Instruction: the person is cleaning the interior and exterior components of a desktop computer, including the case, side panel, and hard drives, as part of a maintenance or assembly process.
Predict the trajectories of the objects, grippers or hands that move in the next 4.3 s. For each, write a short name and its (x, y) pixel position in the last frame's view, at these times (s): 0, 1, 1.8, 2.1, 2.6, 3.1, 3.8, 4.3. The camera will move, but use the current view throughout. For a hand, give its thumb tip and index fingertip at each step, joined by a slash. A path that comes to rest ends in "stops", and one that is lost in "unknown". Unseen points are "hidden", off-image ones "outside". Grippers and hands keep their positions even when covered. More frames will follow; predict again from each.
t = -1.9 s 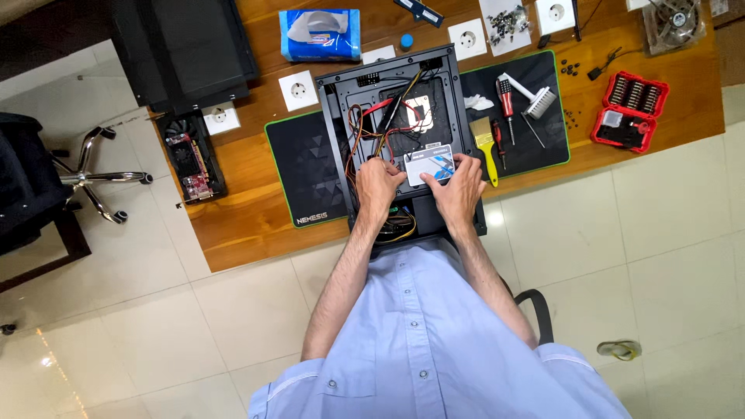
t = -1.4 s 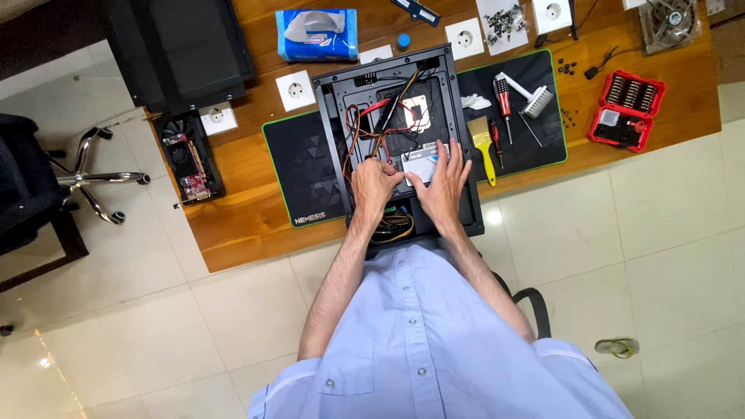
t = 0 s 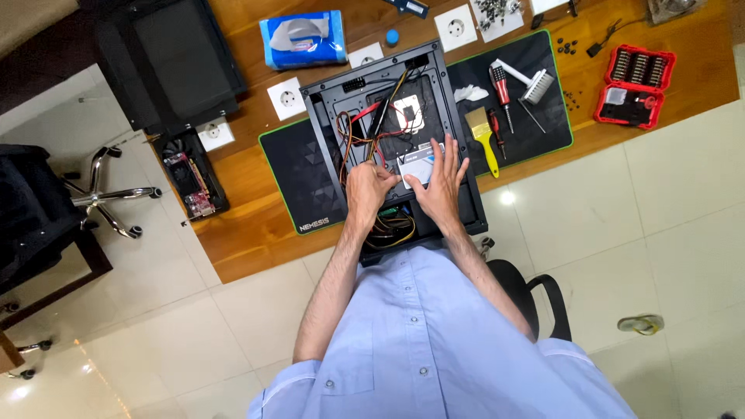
silver hard disk drive: hidden hidden hidden hidden (392, 231) (379, 239) stops
left hand: (398, 181)/(392, 180) (332, 161)/(333, 162) (330, 160)/(329, 152) (331, 163)/(331, 154) (362, 229)/(363, 224) (360, 245)/(363, 231) (367, 255)/(363, 239) (364, 249)/(364, 238)
right hand: (405, 179)/(433, 141) (459, 133)/(460, 123) (446, 130)/(448, 114) (444, 129)/(446, 112) (397, 226)/(393, 215) (389, 245)/(386, 233) (396, 248)/(393, 239) (391, 242)/(388, 236)

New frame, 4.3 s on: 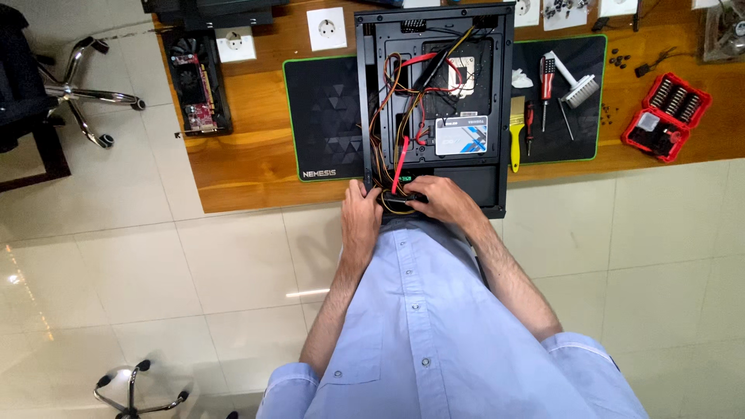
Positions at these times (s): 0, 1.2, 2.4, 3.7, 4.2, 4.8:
silver hard disk drive: (398, 196) (398, 195) (411, 200) (415, 191) (422, 161) (391, 157)
left hand: (378, 203)/(380, 193) (382, 204)/(380, 193) (394, 212)/(388, 197) (387, 214)/(393, 203) (400, 155)/(398, 160) (367, 126)/(369, 126)
right hand: (409, 203)/(407, 195) (407, 202)/(402, 194) (431, 203)/(422, 190) (432, 170)/(432, 158) (435, 119)/(436, 101) (427, 118)/(421, 113)

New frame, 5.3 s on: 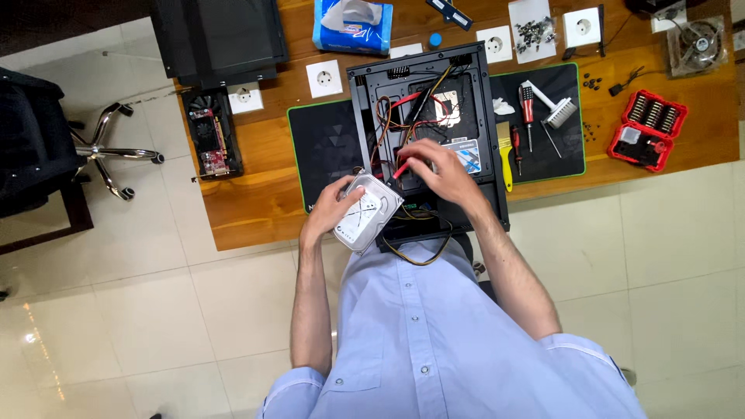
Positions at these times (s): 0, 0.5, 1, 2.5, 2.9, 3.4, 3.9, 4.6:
silver hard disk drive: (367, 213) (363, 218) (364, 216) (356, 213) (352, 219) (353, 233) (360, 228) (366, 221)
left hand: (367, 191)/(367, 183) (371, 204)/(369, 190) (369, 201)/(367, 185) (360, 201)/(355, 179) (359, 206)/(356, 188) (359, 220)/(358, 205) (367, 218)/(362, 201) (373, 210)/(361, 192)
right hand: (410, 158)/(401, 151) (397, 195)/(397, 193) (396, 197)/(395, 195) (401, 181)/(395, 174) (391, 183)/(387, 170) (392, 217)/(388, 214) (397, 214)/(393, 219) (401, 203)/(398, 210)

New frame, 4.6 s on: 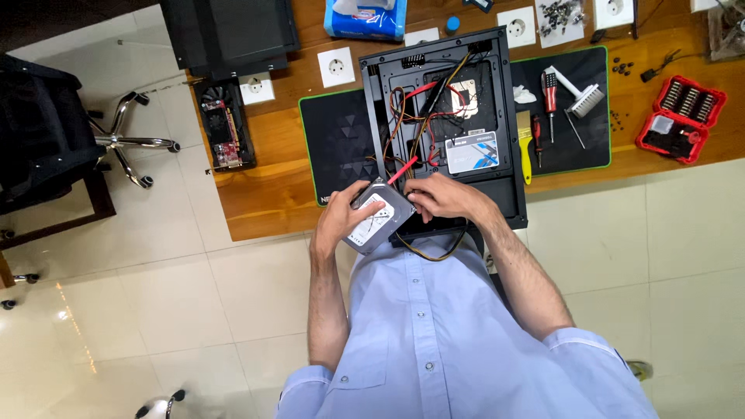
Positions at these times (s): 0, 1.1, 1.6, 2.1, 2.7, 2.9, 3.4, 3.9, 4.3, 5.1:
silver hard disk drive: (376, 216) (356, 241) (372, 221) (407, 218) (471, 187) (485, 184) (508, 168) (469, 180) (450, 187) (539, 154)
yellow-handled paintbrush: (525, 144) (525, 144) (525, 144) (525, 144) (525, 144) (525, 144) (529, 136) (522, 139) (516, 139) (596, 129)
red SATA cable: (403, 171) (404, 143) (403, 177) stops
yellow and black power cable: (432, 256) (444, 243) stops
left hand: (383, 205)/(371, 185) (372, 226)/(361, 221) (388, 207)/(384, 201) (416, 184)/(413, 183) (461, 181)/(446, 159) (484, 191)/(461, 164) (518, 179)/(488, 147) (454, 184)/(436, 166) (442, 205)/(430, 180) (513, 144)/(510, 133)
right hand: (412, 197)/(409, 205) (440, 157)/(432, 165) (399, 189)/(392, 189) (439, 185)/(419, 177) (496, 192)/(498, 154) (514, 187)/(517, 145) (531, 153)/(525, 152) (513, 162)/(531, 148) (530, 159)/(537, 154) (620, 148)/(632, 135)

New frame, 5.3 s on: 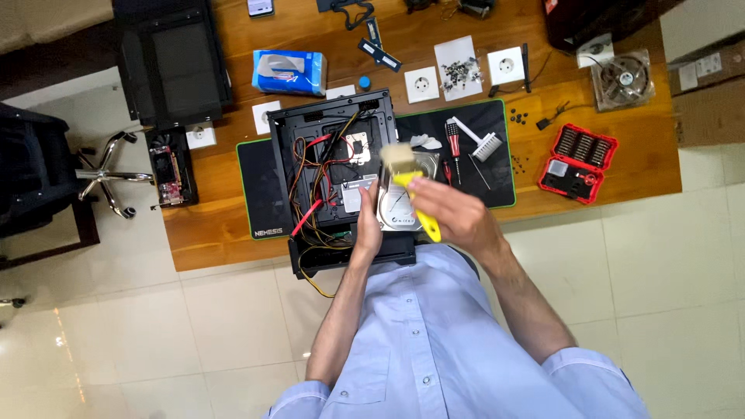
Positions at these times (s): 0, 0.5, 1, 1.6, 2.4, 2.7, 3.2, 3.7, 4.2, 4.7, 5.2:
silver hard disk drive: (404, 196) (393, 182) (384, 186) (383, 189) (365, 190) (370, 203) (371, 206) (385, 208) (380, 206) (388, 202) (379, 201)
yellow-handled paintbrush: (411, 186) (396, 199) (403, 172) (415, 188) (422, 232) (427, 212) (456, 173) (460, 195) (454, 187) (451, 199) (433, 203)
left hand: (362, 191)/(384, 178) (338, 193)/(369, 173) (338, 185)/(359, 172) (339, 188)/(356, 174) (347, 188)/(361, 181) (350, 193)/(367, 187) (366, 212)/(361, 192) (386, 219)/(385, 195) (382, 219)/(385, 200) (380, 216)/(388, 202) (376, 215)/(379, 197)
right hand: (411, 210)/(402, 198) (399, 222)/(396, 208) (405, 207)/(401, 195) (418, 207)/(412, 195) (435, 234)/(427, 230) (442, 213)/(434, 207) (479, 178)/(466, 170) (471, 182)/(467, 177) (469, 180)/(463, 174) (468, 195)/(460, 187) (451, 197)/(443, 190)

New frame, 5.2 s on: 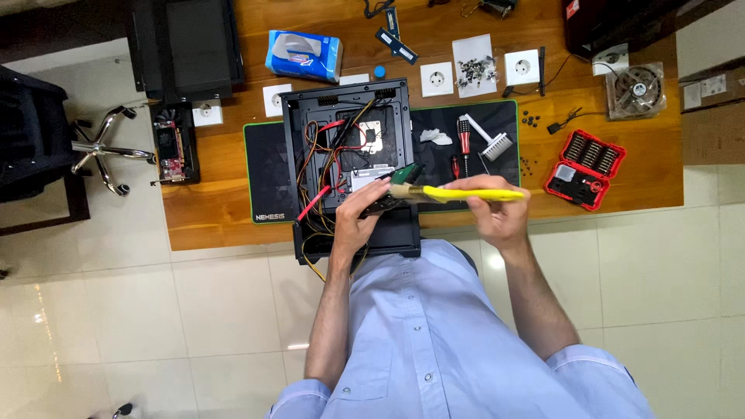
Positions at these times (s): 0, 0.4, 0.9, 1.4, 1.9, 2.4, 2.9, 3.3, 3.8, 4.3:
silver hard disk drive: (391, 190) (387, 191) (377, 185) (372, 176) (364, 170) (364, 165) (357, 177) (368, 200) (377, 199) (384, 213)
yellow-handled paintbrush: (448, 193) (452, 168) (439, 176) (453, 192) (455, 195) (419, 236) (435, 195) (428, 206) (434, 211) (461, 170)
left hand: (387, 204)/(392, 185) (392, 202)/(389, 183) (363, 189)/(356, 175) (354, 177)/(367, 168) (349, 171)/(358, 156) (351, 174)/(359, 157) (318, 185)/(341, 163) (332, 185)/(387, 169) (372, 186)/(369, 175) (369, 202)/(367, 185)
right hand: (470, 187)/(462, 180) (464, 164)/(462, 162) (450, 179)/(448, 174) (473, 194)/(468, 187) (474, 201)/(470, 193) (436, 239)/(432, 230) (471, 186)/(459, 180) (461, 192)/(451, 189) (452, 211)/(444, 206) (481, 166)/(471, 163)

